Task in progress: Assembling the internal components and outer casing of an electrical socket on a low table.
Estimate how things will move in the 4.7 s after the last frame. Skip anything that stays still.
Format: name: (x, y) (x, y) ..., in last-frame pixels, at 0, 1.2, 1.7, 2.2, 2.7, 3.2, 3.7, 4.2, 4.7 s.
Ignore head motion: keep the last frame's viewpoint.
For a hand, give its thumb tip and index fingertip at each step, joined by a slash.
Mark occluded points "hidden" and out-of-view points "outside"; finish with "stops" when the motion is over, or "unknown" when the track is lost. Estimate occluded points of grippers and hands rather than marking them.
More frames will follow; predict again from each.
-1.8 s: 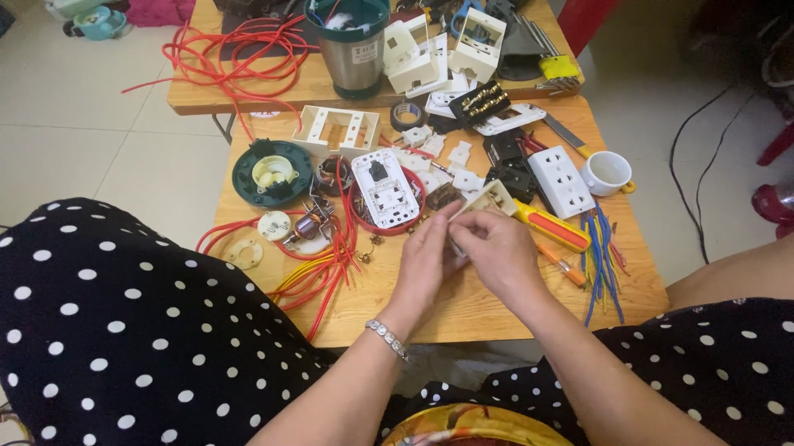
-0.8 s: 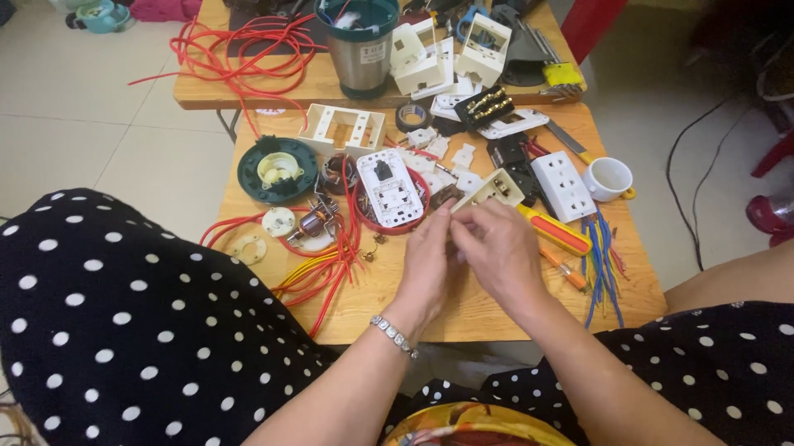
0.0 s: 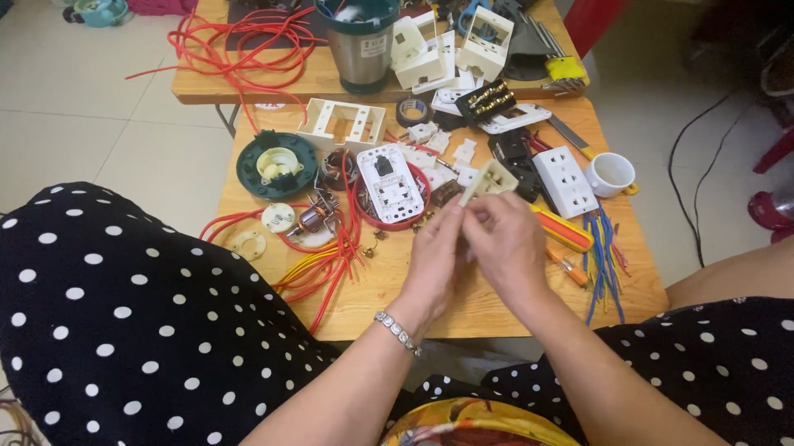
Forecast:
cream socket casing with brass contacts: (485, 192) (487, 207) (491, 211) (487, 205) (489, 200) (484, 203) (465, 195) (466, 193) (467, 183)
left hand: (458, 208)/(463, 195) (465, 208)/(474, 191) (474, 210)/(479, 189) (464, 207)/(470, 188) (479, 214)/(472, 187) (466, 210)/(464, 190) (446, 200)/(446, 178) (451, 202)/(444, 173) (445, 197)/(444, 171)
right hand: (467, 216)/(470, 215) (489, 197)/(491, 186) (502, 187)/(506, 180) (516, 189)/(519, 185) (502, 196)/(506, 195) (497, 201)/(501, 201) (479, 206)/(483, 206) (471, 215)/(477, 213) (460, 206)/(462, 201)

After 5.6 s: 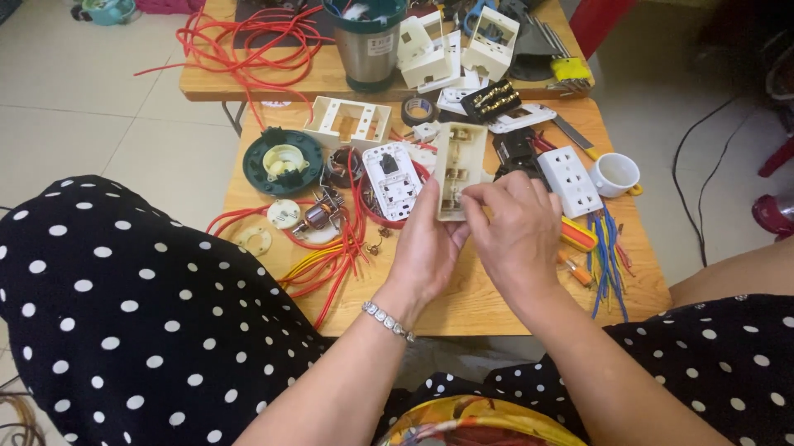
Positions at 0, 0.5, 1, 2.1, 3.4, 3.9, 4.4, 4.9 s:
cream socket casing with brass contacts: (458, 171) (448, 170) (460, 180) (460, 190) stops
left hand: (427, 178)/(442, 167) (418, 175)/(436, 164) (430, 181)/(442, 163) (435, 199)/(441, 182) (444, 200)/(452, 179) (440, 200)/(447, 180) (441, 206)/(447, 190) (445, 206)/(452, 189)
right hand: (465, 198)/(470, 197) (474, 195)/(477, 195) (457, 211)/(459, 208) (459, 222)/(462, 222) (465, 222)/(469, 220) (463, 222)/(465, 219) (465, 222)/(466, 223) (462, 223)/(463, 225)

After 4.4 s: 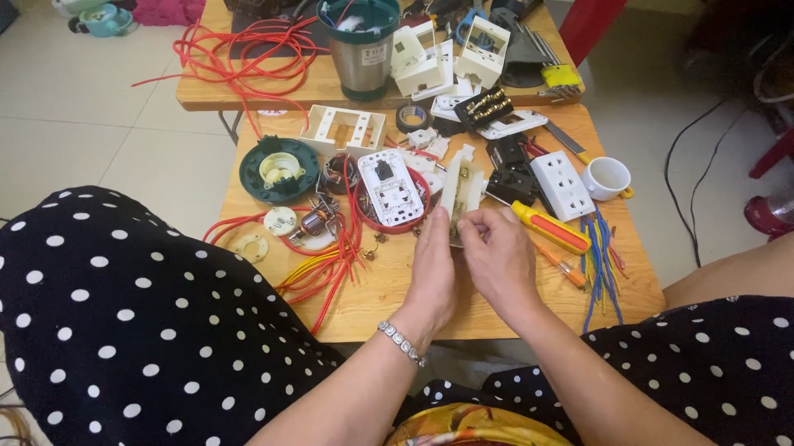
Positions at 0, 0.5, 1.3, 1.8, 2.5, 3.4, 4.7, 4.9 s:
cream socket casing with brass contacts: (462, 198) (460, 199) (465, 198) (470, 202) (451, 180) (456, 184) (448, 178) (446, 176)
left hand: (437, 212)/(444, 196) (442, 213)/(449, 195) (446, 209)/(454, 190) (445, 209)/(454, 199) (418, 180)/(449, 188) (419, 183)/(451, 188) (410, 182)/(445, 193) (412, 182)/(443, 191)
right hand: (462, 228)/(463, 228) (458, 229)/(460, 231) (461, 230)/(462, 230) (469, 230)/(470, 232) (476, 200)/(478, 197) (467, 203)/(467, 198) (470, 203)/(473, 198) (477, 204)/(477, 199)

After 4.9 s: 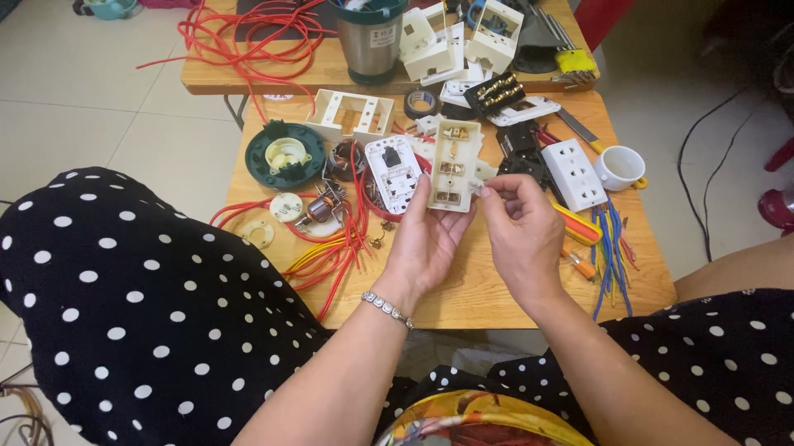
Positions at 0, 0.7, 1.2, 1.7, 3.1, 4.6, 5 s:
cream socket casing with brass contacts: (454, 166) (457, 167) (458, 175) (458, 183) (491, 209) (490, 215) (489, 216)
left hand: (419, 172)/(451, 182) (427, 175)/(445, 178) (433, 180)/(453, 185) (428, 185)/(461, 191) (479, 187)/(489, 206) (482, 205)/(485, 193) (481, 211)/(482, 197)
right hand: (486, 194)/(486, 189) (489, 194)/(491, 191) (508, 183)/(507, 168) (506, 183)/(504, 175) (516, 183)/(518, 172) (515, 187)/(515, 179) (523, 183)/(518, 182)

